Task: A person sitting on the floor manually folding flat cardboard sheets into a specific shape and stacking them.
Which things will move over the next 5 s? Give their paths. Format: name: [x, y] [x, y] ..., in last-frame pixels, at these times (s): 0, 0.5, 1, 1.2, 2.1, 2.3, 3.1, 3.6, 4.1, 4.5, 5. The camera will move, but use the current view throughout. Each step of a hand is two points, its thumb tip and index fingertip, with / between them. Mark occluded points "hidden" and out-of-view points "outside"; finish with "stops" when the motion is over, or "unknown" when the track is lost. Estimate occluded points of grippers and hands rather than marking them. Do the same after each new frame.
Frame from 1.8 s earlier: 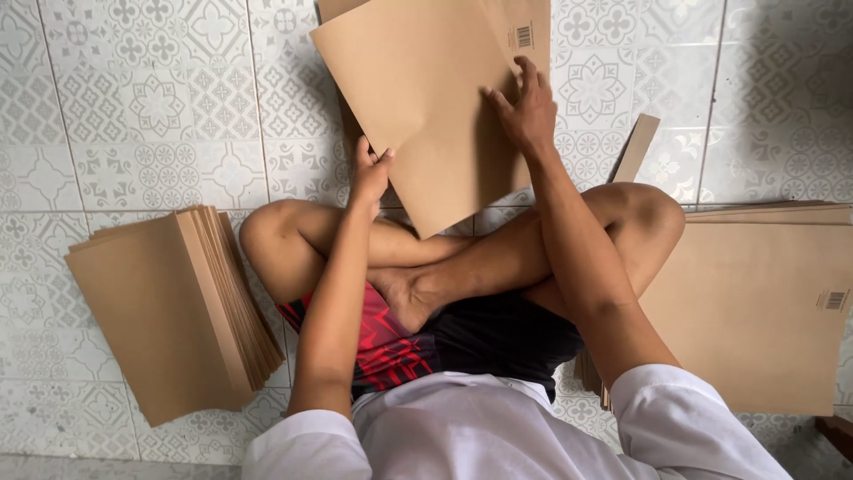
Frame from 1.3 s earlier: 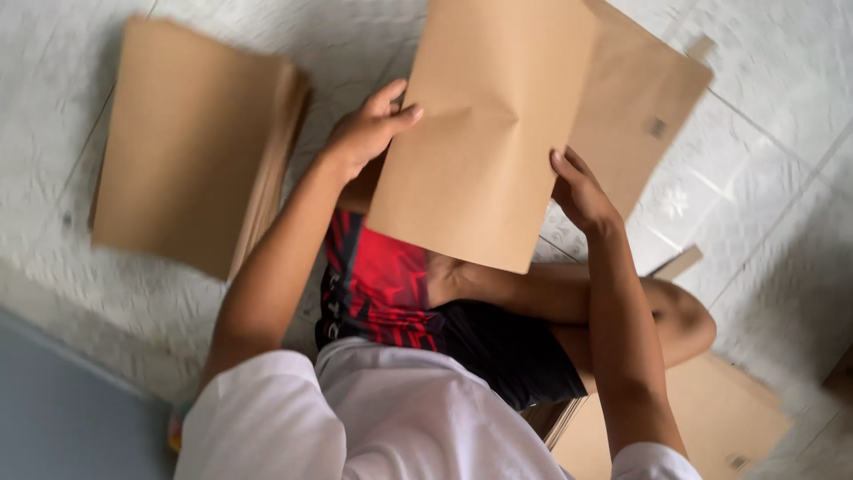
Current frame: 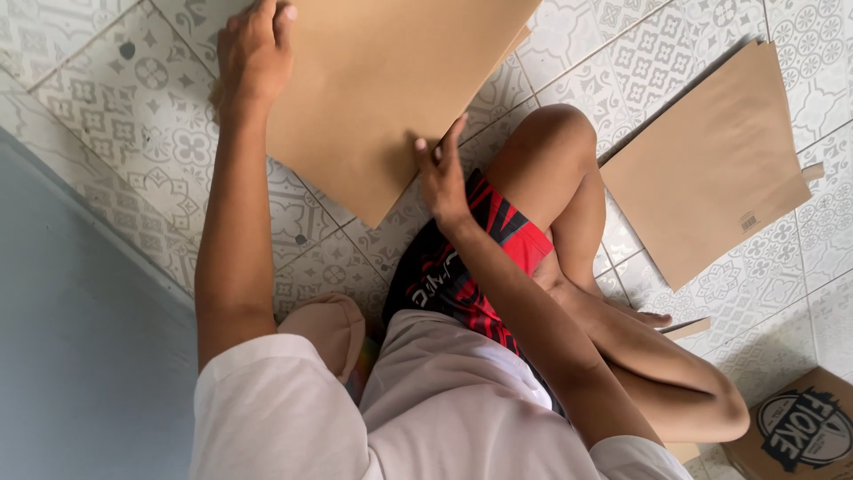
folded brown cardboard sheet: [380, 69] [377, 64] [357, 59] [345, 56] outside stops
brown cardboard sheet with barcode: [706, 165] [706, 165] [706, 165] [706, 165] [706, 165] [706, 165] [706, 165] [734, 102] [726, 118] [719, 114] [726, 111]
left hand: [284, 16]/[285, 9] [287, 27]/outside [296, 38]/outside [297, 40]/outside outside outside [637, 95]/[635, 64] [662, 108]/[677, 73] [647, 110]/[651, 99] [653, 108]/[660, 83] [667, 103]/[695, 73]
right hand: [417, 144]/[456, 112] [393, 151]/[449, 102] [417, 105]/[440, 33] [434, 63]/outside [726, 184]/[778, 155] [754, 230]/[779, 223] [724, 226]/[732, 232] [714, 215]/[742, 220] [725, 216]/[763, 231] [728, 216]/[742, 227] [741, 225]/[777, 221]

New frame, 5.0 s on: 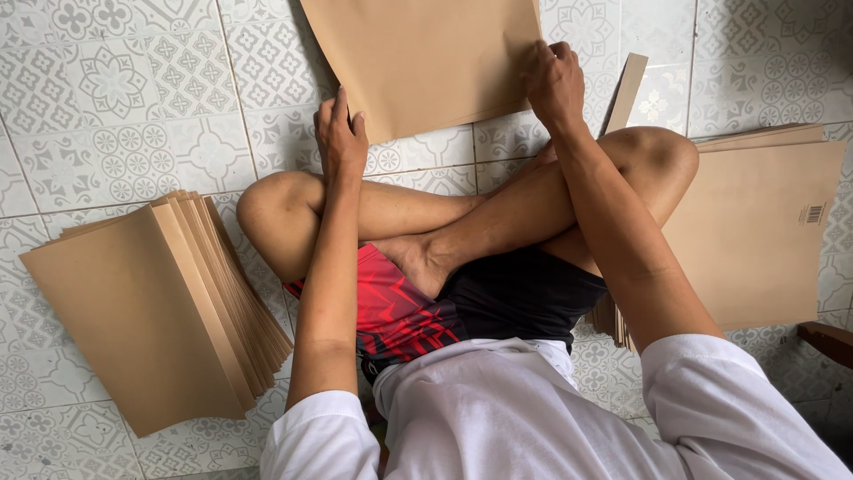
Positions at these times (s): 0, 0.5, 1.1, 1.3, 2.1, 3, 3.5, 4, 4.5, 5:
brown cardboard sheet with barcode: [426, 43] [423, 51] [427, 52] [428, 52] [429, 52] [434, 54] [447, 38] [446, 48] stops
left hand: [360, 117]/[343, 90] [359, 128]/[338, 96] [360, 128]/[338, 96] [361, 128]/[338, 96] [368, 128]/[346, 106] [365, 127]/[324, 62] [366, 115]/[324, 58] [373, 119]/[358, 84] [361, 108]/[348, 88] [354, 100]/[346, 96]
right hand: [528, 75]/[538, 43] [530, 66]/[541, 23] [511, 79]/[552, 29] [510, 79]/[548, 31] [518, 83]/[531, 61] [548, 58]/[542, 39] [541, 85]/[571, 22] [527, 82]/[531, 43] [534, 69]/[538, 45] [531, 77]/[532, 34]

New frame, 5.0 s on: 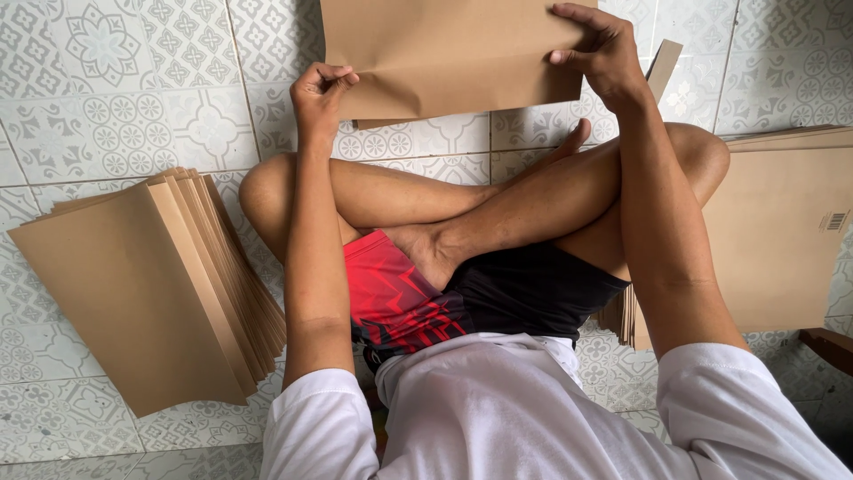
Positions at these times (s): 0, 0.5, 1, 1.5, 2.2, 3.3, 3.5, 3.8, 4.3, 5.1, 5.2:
left hand: [359, 78]/[350, 73] [372, 86]/[365, 70] [382, 105]/[363, 53] [371, 86]/[366, 77] [372, 78]/[367, 90] [369, 75]/[361, 90] [370, 73]/[361, 89] [370, 74]/[360, 86] [377, 79]/[387, 60] [414, 107]/[422, 73] [418, 114]/[426, 75]
right hand: [549, 60]/[553, 13] [532, 68]/[538, 30] [533, 64]/[541, 37] [533, 57]/[542, 35] [382, 83]/[386, 61] [489, 75]/[501, 55] [520, 95]/[525, 39] [521, 67]/[531, 52] [507, 63]/[511, 43] [494, 77]/[464, 62] [482, 89]/[466, 60]

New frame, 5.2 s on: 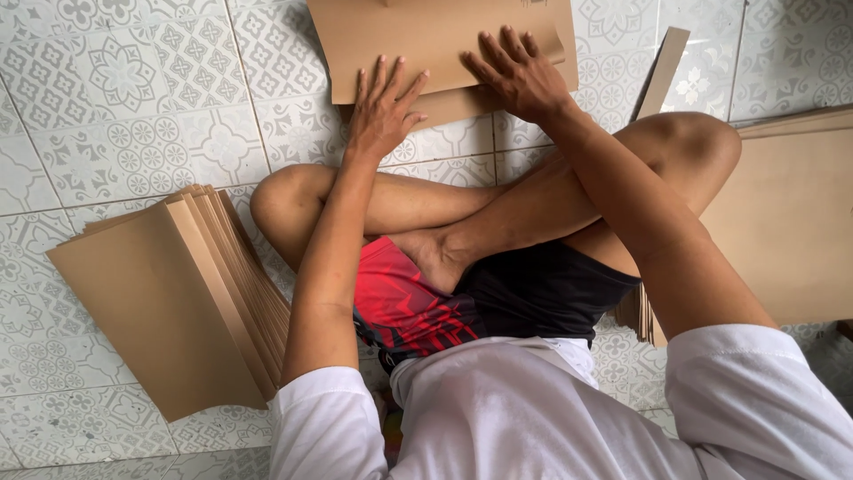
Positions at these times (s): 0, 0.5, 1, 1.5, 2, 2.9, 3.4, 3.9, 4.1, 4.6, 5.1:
brown cardboard sheet with barcode: [441, 28] [439, 31] [439, 33] [440, 32] [442, 30] [443, 31] [438, 17] [438, 8] [438, 16] [433, 19] [435, 36]
left hand: [422, 112]/[427, 73] [393, 109]/[424, 77] [397, 111]/[426, 80] [399, 110]/[425, 78] [421, 112]/[425, 78] [370, 102]/[340, 71] [376, 97]/[340, 70] [380, 89]/[344, 62] [372, 97]/[337, 69] [349, 97]/[329, 79] [346, 113]/[347, 101]
right hand: [485, 84]/[465, 55] [486, 110]/[477, 60] [481, 127]/[477, 59] [481, 119]/[477, 56] [480, 120]/[469, 62] [478, 114]/[471, 57] [411, 130]/[413, 56] [445, 117]/[443, 49] [513, 102]/[530, 34] [516, 87]/[550, 41] [546, 63]/[567, 57]

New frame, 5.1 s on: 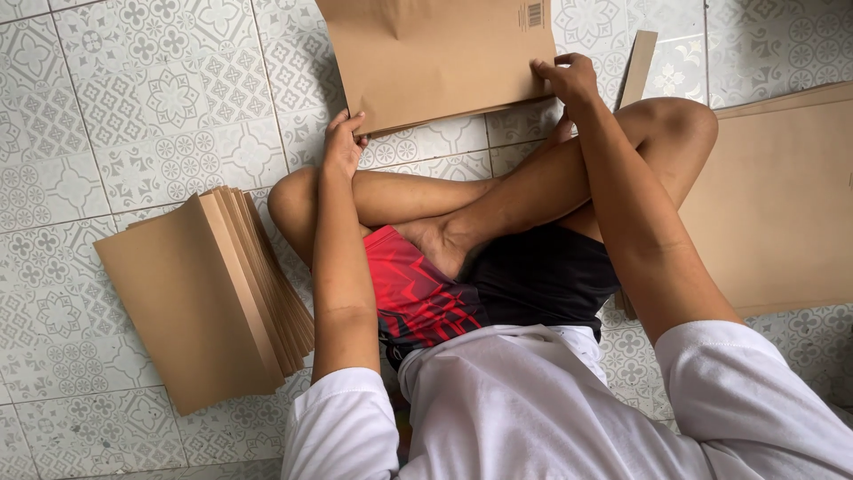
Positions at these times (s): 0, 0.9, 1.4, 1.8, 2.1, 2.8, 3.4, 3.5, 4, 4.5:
brown cardboard sheet with barcode: [437, 47] [445, 33] [444, 24] [442, 31] [442, 35] [429, 46] [432, 52] [432, 50] [438, 50] [422, 51]
left hand: [360, 115]/[361, 107] [339, 36]/[333, 28] [317, 29]/[319, 23] [368, 94]/[320, 32] [367, 101]/[350, 45] [371, 106]/[347, 51] [375, 105]/[351, 56] [376, 105]/[359, 62] [380, 102]/[369, 72] [376, 97]/[367, 74]
right hand: [537, 66]/[557, 62] outside outside unknown

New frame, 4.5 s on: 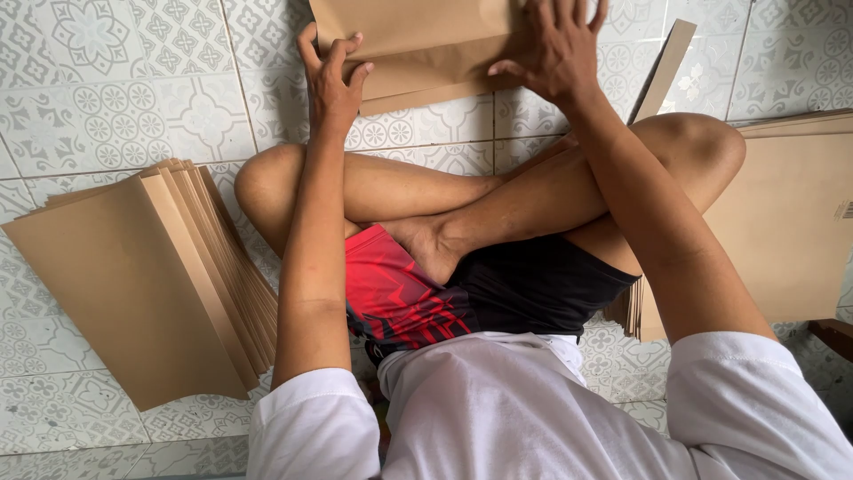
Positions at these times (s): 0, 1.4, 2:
brown cardboard sheet with barcode: [433, 21] [453, 35] [449, 37]
left hand: [370, 70]/[361, 42] [415, 104]/[432, 65] [428, 113]/[434, 72]
right hand: [482, 75]/outside [492, 90]/[474, 56] [486, 117]/[470, 68]

